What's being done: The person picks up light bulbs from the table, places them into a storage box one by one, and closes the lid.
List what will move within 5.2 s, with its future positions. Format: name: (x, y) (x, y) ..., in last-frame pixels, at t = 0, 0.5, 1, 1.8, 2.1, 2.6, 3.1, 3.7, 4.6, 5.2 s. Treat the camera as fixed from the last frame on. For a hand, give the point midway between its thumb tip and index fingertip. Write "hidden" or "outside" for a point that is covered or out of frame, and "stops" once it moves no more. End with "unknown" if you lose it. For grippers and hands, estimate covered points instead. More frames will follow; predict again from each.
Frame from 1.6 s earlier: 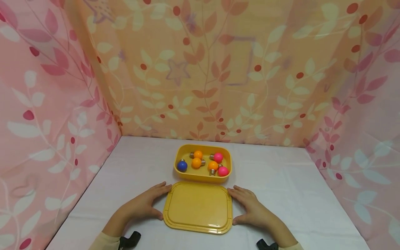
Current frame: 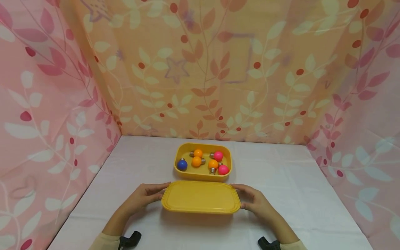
yellow plastic lid: (201, 197) (203, 193) (204, 190) (204, 179) (204, 178) (203, 175) (204, 172) (205, 168) (205, 157) (205, 154)
left hand: (166, 191) (167, 189) (167, 186) (167, 184) (165, 181) (164, 177) (165, 171) (170, 173) (174, 159) (175, 156)
right hand: (234, 196) (237, 191) (238, 190) (239, 189) (238, 187) (240, 182) (238, 182) (239, 178) (236, 166) (233, 163)

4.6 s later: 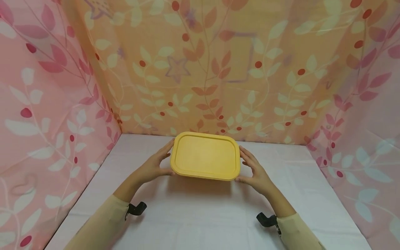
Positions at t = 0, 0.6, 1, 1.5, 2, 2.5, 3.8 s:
right hand: (236, 166) (233, 162) (231, 161) (229, 161) unknown

